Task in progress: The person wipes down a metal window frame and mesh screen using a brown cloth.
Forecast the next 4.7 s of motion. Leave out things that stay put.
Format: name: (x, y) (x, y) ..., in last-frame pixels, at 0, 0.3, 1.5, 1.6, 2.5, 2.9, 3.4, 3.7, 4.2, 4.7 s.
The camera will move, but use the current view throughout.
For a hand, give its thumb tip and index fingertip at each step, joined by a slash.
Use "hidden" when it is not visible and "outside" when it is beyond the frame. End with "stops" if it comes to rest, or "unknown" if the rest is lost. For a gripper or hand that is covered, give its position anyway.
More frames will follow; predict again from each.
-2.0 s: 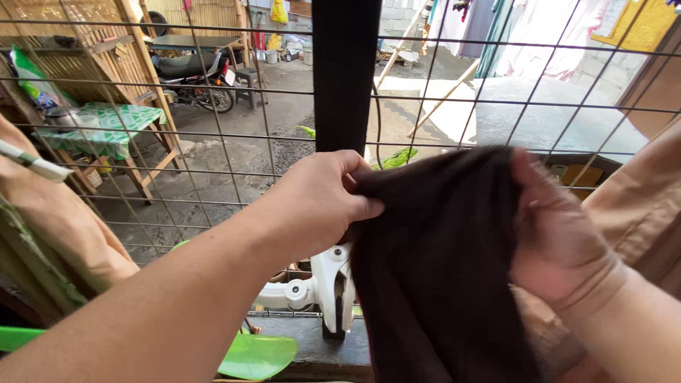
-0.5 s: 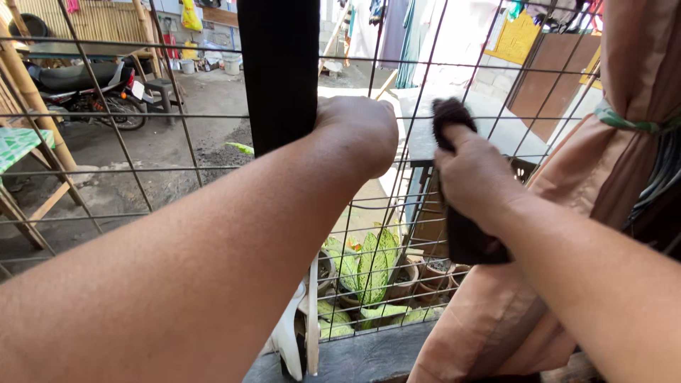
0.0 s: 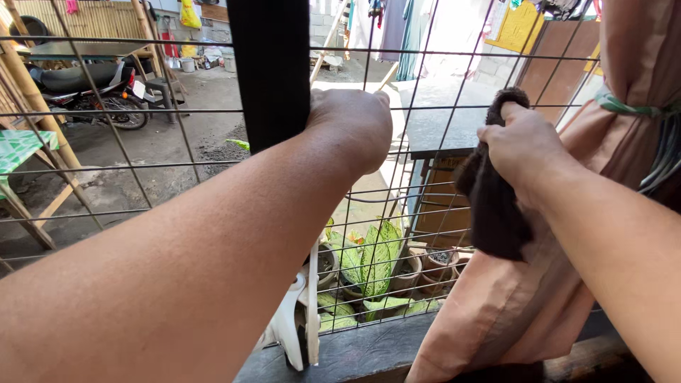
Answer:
dark brown cloth: (495, 197) (537, 200) (515, 232) (498, 220) (419, 246) (434, 227) (413, 225) (465, 240) (450, 259) (448, 251)
left hand: (355, 142)/(364, 103) (346, 135)/(356, 105) (348, 135)/(357, 107) (348, 133)/(357, 107) (355, 132)/(365, 102) (358, 124)/(365, 100) (352, 133)/(362, 106) (354, 130)/(361, 105) (354, 128)/(363, 103) (349, 131)/(359, 109)
right hand: (484, 132)/(493, 128) (512, 132)/(519, 113) (497, 168)/(502, 153) (485, 174)/(492, 163) (402, 189)/(418, 182) (415, 188)/(416, 172) (400, 190)/(399, 169) (439, 186)/(438, 165) (433, 207)/(433, 197) (433, 217)/(433, 190)

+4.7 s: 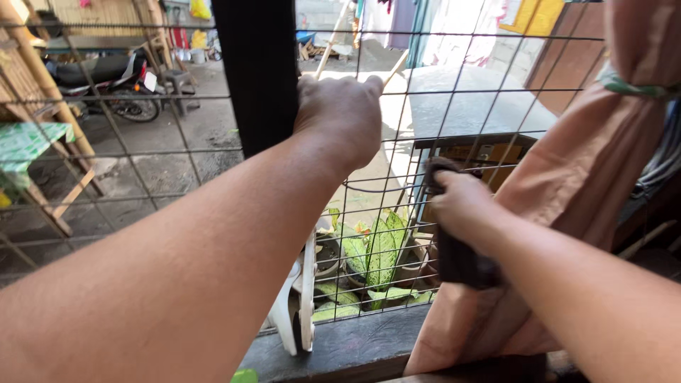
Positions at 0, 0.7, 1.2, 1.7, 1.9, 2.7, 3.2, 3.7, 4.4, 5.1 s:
dark brown cloth: (455, 236) (476, 230) (508, 224) (536, 232) (505, 221) (504, 249) (486, 248) (430, 230) (470, 269) (428, 226)
left hand: (354, 113)/(364, 91) (366, 104)/(367, 49) (394, 168)/(372, 126) (378, 180)/(371, 174) (382, 189)/(370, 170) (373, 193)/(366, 163) (370, 197)/(360, 166) (373, 192)/(364, 163) (397, 211)/(388, 166) (359, 191)/(358, 178)
right hand: (441, 201)/(440, 175) (479, 194)/(468, 185) (516, 191)/(511, 167) (525, 183)/(517, 160) (499, 188)/(500, 162) (489, 220)/(478, 198) (473, 226)/(464, 204) (438, 190)/(426, 198) (442, 219)/(420, 215) (437, 163)/(430, 148)

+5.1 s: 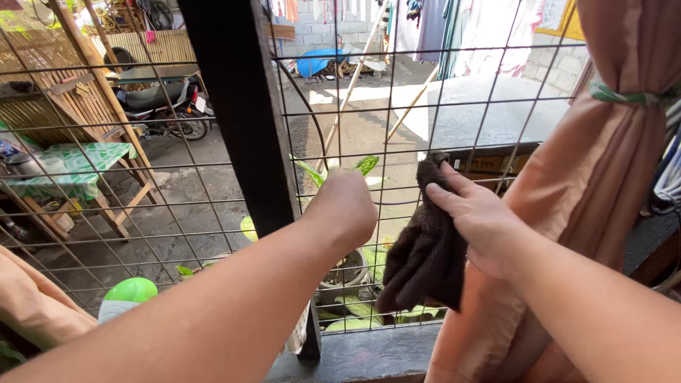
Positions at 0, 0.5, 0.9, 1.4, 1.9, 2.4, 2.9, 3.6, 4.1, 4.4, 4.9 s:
dark brown cloth: (426, 247) (426, 249) (425, 256) (428, 257) (420, 248) (423, 249) (421, 252) (369, 224) (376, 229) (395, 230) (395, 239)
left hand: (356, 210)/(357, 197) (366, 217)/(365, 210) (369, 196)/(372, 194) (364, 204)/(367, 200) (361, 212)/(366, 205) (365, 214)/(370, 208) (360, 216)/(365, 211) (344, 160)/(338, 141) (346, 170)/(339, 158) (342, 171)/(342, 165) (342, 176)/(343, 168)
right hand: (433, 184)/(429, 168) (414, 193)/(421, 164) (401, 207)/(399, 189) (413, 205)/(409, 184) (410, 196)/(411, 185) (412, 200)/(409, 193) (411, 204)/(407, 190) (348, 169)/(347, 149) (354, 168)/(356, 159) stops

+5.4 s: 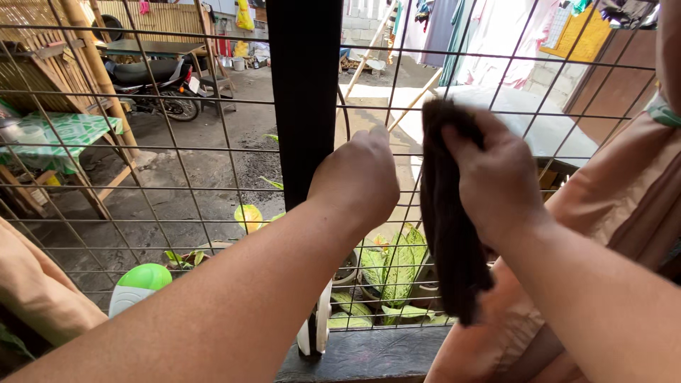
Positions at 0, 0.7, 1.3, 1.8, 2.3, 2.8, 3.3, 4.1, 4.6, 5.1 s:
dark brown cloth: (449, 211) (430, 221) (487, 192) (475, 202) (542, 211) (541, 213) (538, 220) (517, 219) (512, 220) (247, 215)
left hand: (372, 168)/(376, 152) (394, 146)/(391, 112) (436, 123)/(451, 97) (448, 123)/(454, 98) (486, 130)/(487, 90) (462, 143)/(474, 110) (463, 144)/(477, 112) (459, 157)/(484, 113) (501, 133)/(479, 88) (223, 95)/(231, 91)
right hand: (445, 136)/(438, 118) (397, 129)/(400, 109) (474, 120)/(475, 104) (460, 121)/(460, 116) (541, 120)/(542, 115) (534, 144)/(540, 121) (548, 144)/(553, 112) (529, 150)/(526, 127) (510, 113)/(501, 107) (378, 111)/(379, 102)

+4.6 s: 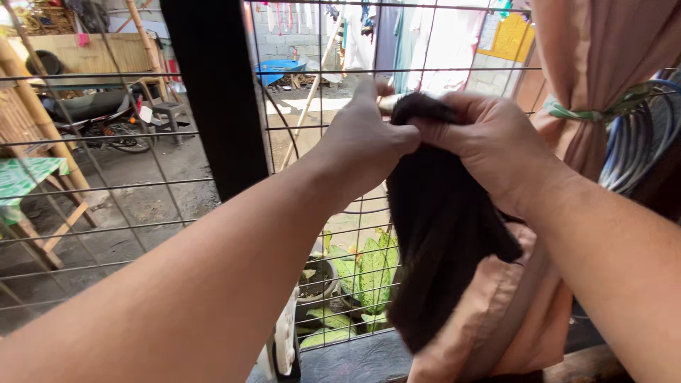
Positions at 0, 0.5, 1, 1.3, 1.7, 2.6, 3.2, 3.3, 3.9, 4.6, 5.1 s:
dark brown cloth: (438, 218) (179, 246) (55, 151) (68, 144) (100, 137) (28, 169) (56, 187) (53, 184) (69, 189) (6, 229) (65, 221)
left hand: (416, 142)/(397, 103) (138, 134)/(149, 128) (53, 62)/(8, 41) (48, 15)/(42, 18) (64, 17)/(52, 20) outside (21, 98)/(13, 105) (13, 81)/(13, 90) (38, 117)/(1, 109) outside (38, 149)/(43, 149)
right hand: (420, 124)/(415, 119) (302, 133)/(302, 125) (225, 50)/outside (181, 78)/(237, 4) (193, 81)/(236, 4) (201, 85)/(240, 13) (207, 82)/(245, 16) (208, 82)/(246, 16) (203, 86)/(248, 15) (201, 137)/(247, 72) (209, 139)/(254, 79)

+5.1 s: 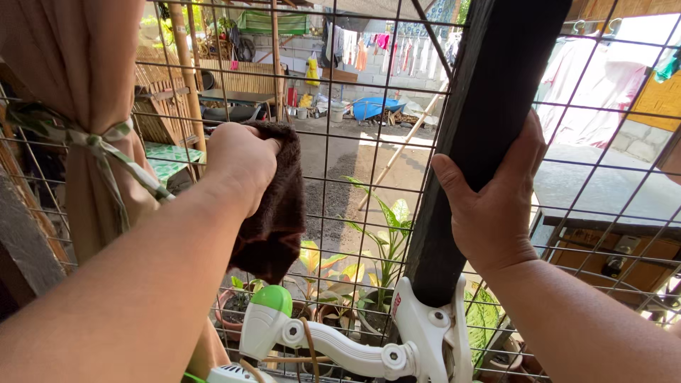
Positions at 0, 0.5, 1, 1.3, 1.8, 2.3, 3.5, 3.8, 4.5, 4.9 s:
dark brown cloth: (272, 207) (279, 209) (325, 214) (321, 216) (335, 216) (361, 220) (392, 218) (350, 248) (395, 249) (324, 252)
left hand: (275, 144)/(272, 145) (282, 149)/(278, 149) (324, 150)/(317, 152) (326, 154)/(320, 163) (343, 167)/(338, 169) (376, 155)/(365, 165) (416, 163)/(426, 186) (373, 192)/(377, 213) (396, 175)/(418, 185) (308, 198)/(323, 203)
right hand: (436, 159)/(515, 110) (437, 163)/(516, 115) (433, 167)/(512, 118) (435, 169)/(514, 117) (435, 170)/(513, 113) (435, 171)/(514, 117) (438, 171)/(519, 110) stops

